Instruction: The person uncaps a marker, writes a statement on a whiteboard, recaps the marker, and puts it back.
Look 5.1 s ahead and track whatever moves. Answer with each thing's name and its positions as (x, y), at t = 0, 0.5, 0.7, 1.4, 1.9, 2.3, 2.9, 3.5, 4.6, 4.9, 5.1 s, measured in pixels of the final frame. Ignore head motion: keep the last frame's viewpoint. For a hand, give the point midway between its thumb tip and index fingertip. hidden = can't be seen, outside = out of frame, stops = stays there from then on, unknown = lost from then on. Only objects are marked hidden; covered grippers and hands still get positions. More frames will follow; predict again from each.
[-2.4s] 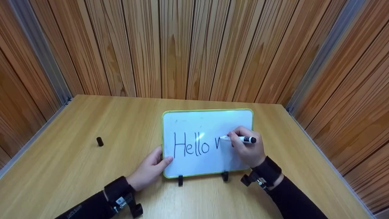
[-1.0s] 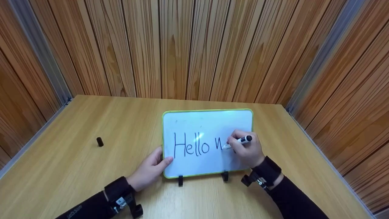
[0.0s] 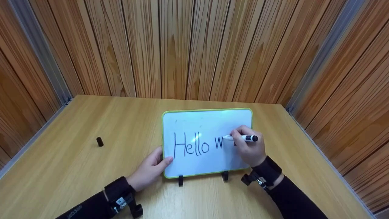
right hand: (235, 135) (237, 136) (240, 138) (239, 141) (241, 139) (240, 139) (239, 139) (238, 143) (240, 138) stops

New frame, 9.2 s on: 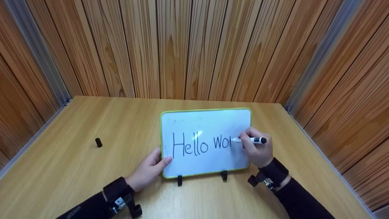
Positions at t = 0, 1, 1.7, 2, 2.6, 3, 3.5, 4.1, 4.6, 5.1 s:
white marker with black end: (249, 141) (251, 137) (254, 137) stops
right hand: (244, 137) (246, 133) (250, 133) stops

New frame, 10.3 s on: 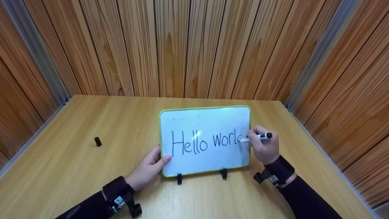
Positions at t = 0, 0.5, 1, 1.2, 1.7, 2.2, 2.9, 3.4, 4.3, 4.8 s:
white marker with black end: (256, 137) (257, 137) (259, 137) (260, 136) (261, 134) (260, 134) (259, 136) (258, 137) (260, 136) (265, 134)
right hand: (253, 135) (255, 135) (255, 133) (256, 132) (258, 130) (257, 129) (255, 132) (256, 134) (259, 133) (262, 128)

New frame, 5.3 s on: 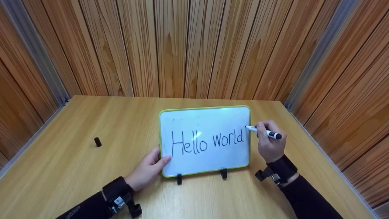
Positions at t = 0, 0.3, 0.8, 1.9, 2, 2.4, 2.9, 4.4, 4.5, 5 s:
white marker with black end: (264, 132) (264, 133) (263, 134) (263, 135) (263, 136) (261, 136) (261, 136) (250, 131) (247, 130) (229, 132)
left hand: (174, 149) (174, 149) (173, 149) (174, 149) (174, 149) (174, 149) (173, 149) (137, 134) (126, 130) (101, 133)
right hand: (261, 126) (261, 127) (260, 130) (260, 131) (260, 132) (259, 133) (260, 133) (247, 126) (243, 126) (224, 128)

